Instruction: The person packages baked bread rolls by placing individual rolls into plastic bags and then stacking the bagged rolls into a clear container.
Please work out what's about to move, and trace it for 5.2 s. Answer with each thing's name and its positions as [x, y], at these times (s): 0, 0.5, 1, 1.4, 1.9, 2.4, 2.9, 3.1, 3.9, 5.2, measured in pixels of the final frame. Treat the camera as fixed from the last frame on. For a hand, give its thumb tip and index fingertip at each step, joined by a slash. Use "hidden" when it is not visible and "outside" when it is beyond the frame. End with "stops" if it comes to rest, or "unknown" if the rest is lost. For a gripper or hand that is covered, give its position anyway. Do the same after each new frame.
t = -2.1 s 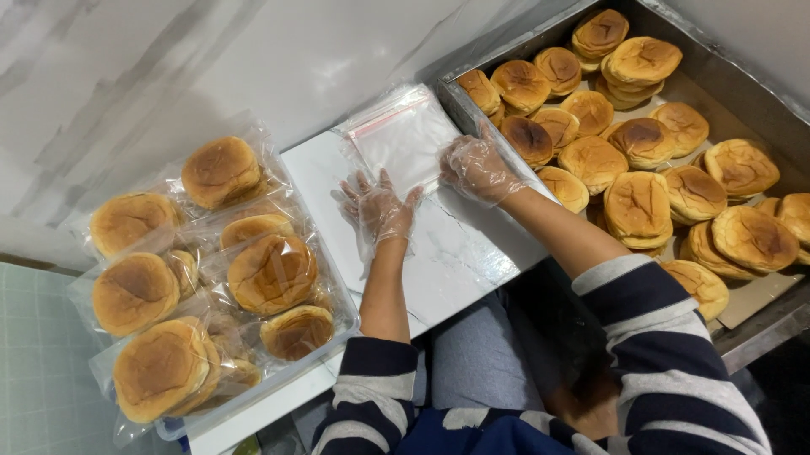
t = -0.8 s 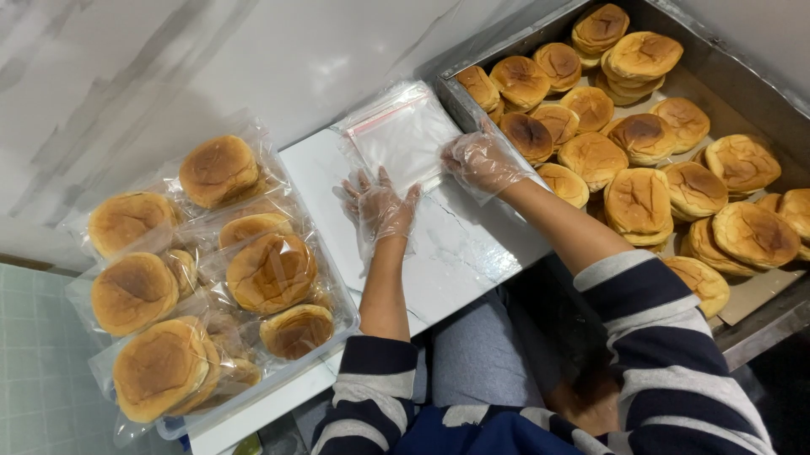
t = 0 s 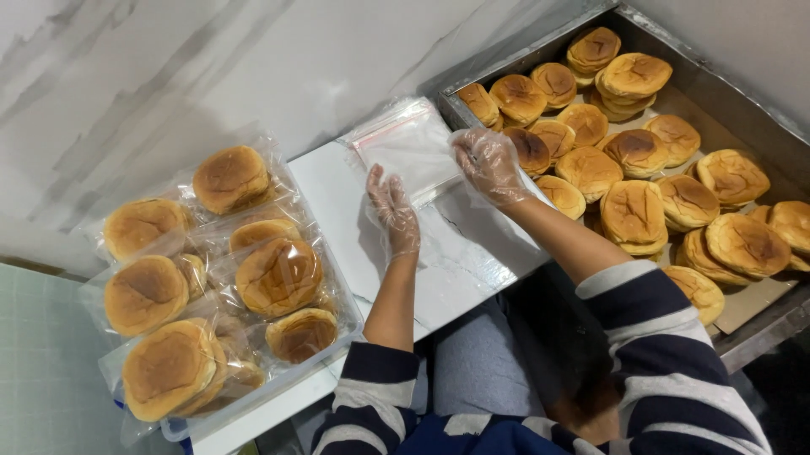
clear plastic bag: [413, 154] [451, 204] [538, 194] [545, 196] [531, 215] [518, 221] [524, 223] [522, 214] [515, 216] [514, 222]
left hand: [392, 178]/[374, 164] [405, 184]/[403, 167] [471, 207]/[480, 183] [477, 205]/[490, 188] [475, 204]/[491, 190] [464, 195]/[483, 176] [458, 193]/[479, 175] [457, 191]/[477, 174] [451, 174]/[470, 152] [453, 179]/[479, 164]
right hand: [454, 149]/[452, 146] [471, 184]/[468, 182] [587, 152]/[573, 156] [575, 190]/[584, 179] [565, 192]/[559, 181] [555, 196]/[556, 186] [565, 197]/[571, 211] [563, 193]/[551, 193] [559, 193]/[541, 195] [563, 204]/[535, 178]

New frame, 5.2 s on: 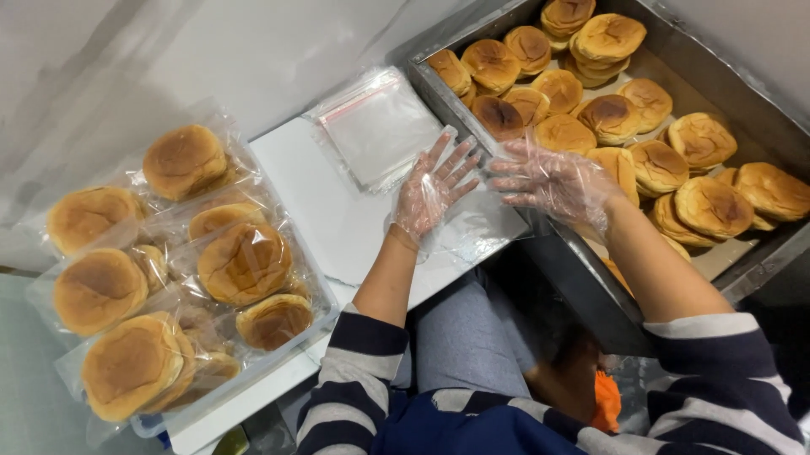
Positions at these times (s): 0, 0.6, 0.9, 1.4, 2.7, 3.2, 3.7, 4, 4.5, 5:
clear plastic bag: [483, 192] [484, 198] [487, 195] [487, 203] [474, 198] [467, 191] stops
left hand: [421, 150]/[447, 133] [425, 148]/[455, 134] [437, 151]/[463, 140] [445, 157]/[467, 143] [414, 155]/[431, 154] stops
right hand: [531, 171]/[503, 145] [517, 162]/[486, 151] [520, 151]/[489, 141] [530, 146]/[477, 158] [525, 155]/[495, 150] [596, 125]/[563, 119] [634, 176]/[628, 192] [670, 240]/[662, 239] [599, 269]/[602, 262] [607, 276]/[607, 265]

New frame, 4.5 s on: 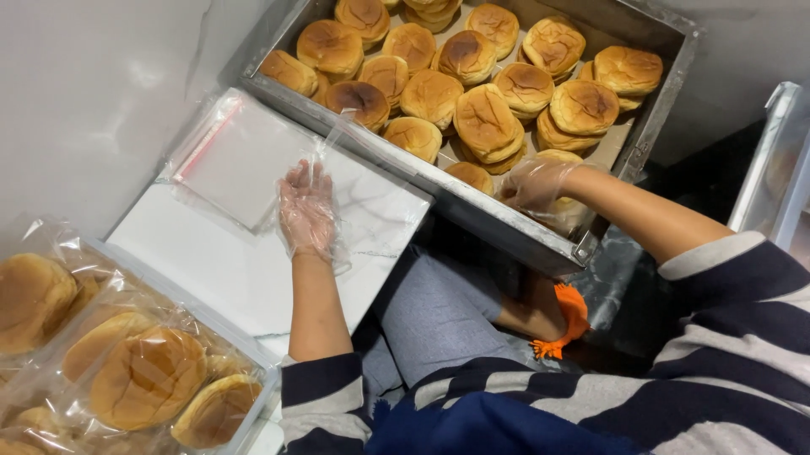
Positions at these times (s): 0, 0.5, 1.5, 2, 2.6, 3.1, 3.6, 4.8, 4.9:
golden bread roll: [485, 119] [485, 119] [485, 119] [485, 119] [485, 118] [492, 87] [485, 91] [421, 138] [417, 138]
left hand: [278, 181]/[293, 173] [280, 181]/[294, 174] [279, 177]/[292, 171] [280, 177]/[293, 171] [281, 178]/[294, 171] [280, 178]/[293, 171] [281, 177]/[295, 171] [281, 178]/[301, 164] [282, 177]/[302, 160]
right hand: [500, 214]/[503, 204] [512, 215]/[510, 203] [505, 40]/[490, 64] [484, 90]/[486, 59] [476, 125]/[471, 87] [496, 69]/[489, 56] [490, 68]/[485, 64] [408, 110]/[403, 92] [408, 109]/[403, 95]

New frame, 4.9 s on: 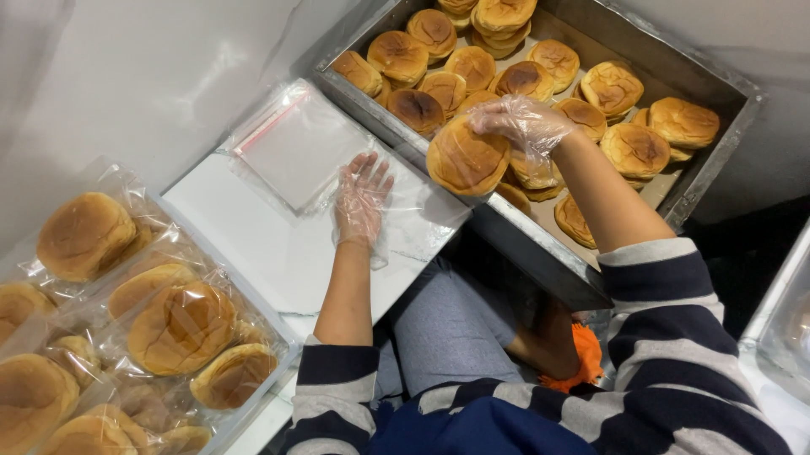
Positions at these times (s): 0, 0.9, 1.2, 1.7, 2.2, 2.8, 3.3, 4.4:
clear plastic bag: [410, 197] [416, 177] [418, 182] [415, 185] [412, 186] [412, 184] [392, 160] [408, 174]
golden bread roll: [468, 155] [432, 155] [427, 166] [422, 173] [414, 174] [413, 179] [387, 169] [411, 180]
left hand: [340, 169]/[362, 156] [364, 170]/[382, 159] [370, 170]/[389, 160] [353, 165]/[372, 149] [355, 167]/[365, 151] [364, 168]/[386, 161] [351, 159]/[367, 152] [360, 151]/[359, 151]
right hand: [476, 125]/[471, 111] [457, 130]/[459, 134] [454, 130]/[451, 134] [449, 129]/[438, 132] [434, 144]/[420, 142] [442, 134]/[428, 132] [483, 89]/[462, 100] [452, 141]/[458, 141]

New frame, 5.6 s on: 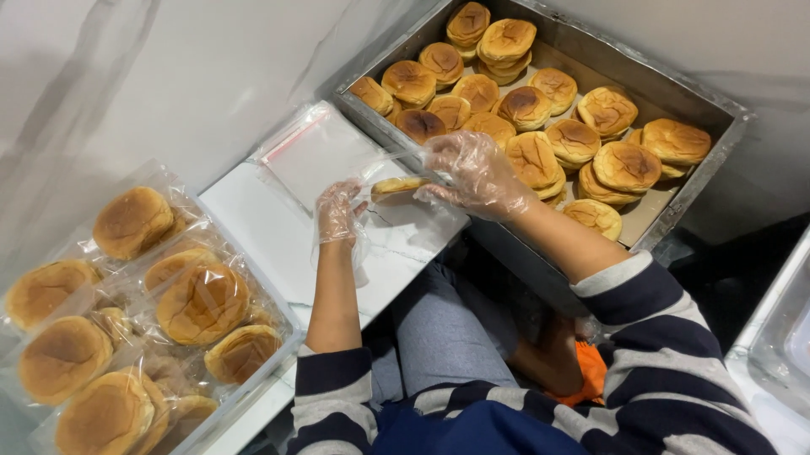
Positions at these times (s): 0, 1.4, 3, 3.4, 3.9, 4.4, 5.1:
clear plastic bag: [399, 190] [405, 199] [334, 253] [326, 255] stops
golden bread roll: [399, 188] [405, 197] [330, 258] [320, 260] stops
large cracked bagged roll: [201, 303] [201, 303] [201, 303] [201, 303] [198, 303] [203, 295] [161, 288]
small bagged roll: [179, 272] [179, 272] [179, 272] [179, 272] [179, 272] [176, 271] [203, 262]
left hand: [352, 185]/[346, 184] [355, 180]/[353, 183] [128, 309]/[134, 293] [131, 318]/[128, 300] [122, 316]/[119, 319] [130, 294]/[124, 288] [56, 289]/[55, 287]
right hand: [424, 185]/[425, 168] [432, 157]/[432, 163] [360, 213]/[360, 211] [334, 199]/[338, 178] [199, 220]/[201, 217] [204, 232]/[204, 231] [211, 215]/[216, 214]

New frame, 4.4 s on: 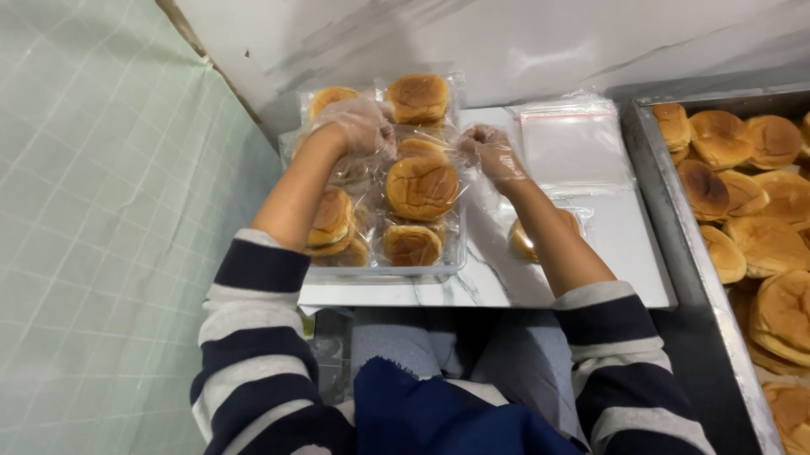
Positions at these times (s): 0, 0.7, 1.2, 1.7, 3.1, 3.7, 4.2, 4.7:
large cracked bagged roll: [421, 187] [419, 162] [335, 113] [354, 141] [303, 150] [422, 218] [426, 226] [424, 231]
small bagged roll: [421, 157] [453, 165] [447, 153] [419, 170] [428, 161] [426, 164] [431, 171] [431, 171]
left hand: [398, 151]/[393, 143] [383, 115]/[385, 113] [286, 67]/[285, 76] [310, 99]/[311, 110] [252, 119]/[246, 126] [394, 185]/[393, 190] [383, 184]/[377, 186] [444, 278]/[439, 236]
right hand: [460, 143]/[459, 142] [483, 135]/[487, 137] [485, 150]/[486, 145] [452, 137]/[450, 146] [473, 142]/[472, 147] [466, 133]/[464, 134] [589, 211]/[588, 211] [593, 211]/[592, 208]

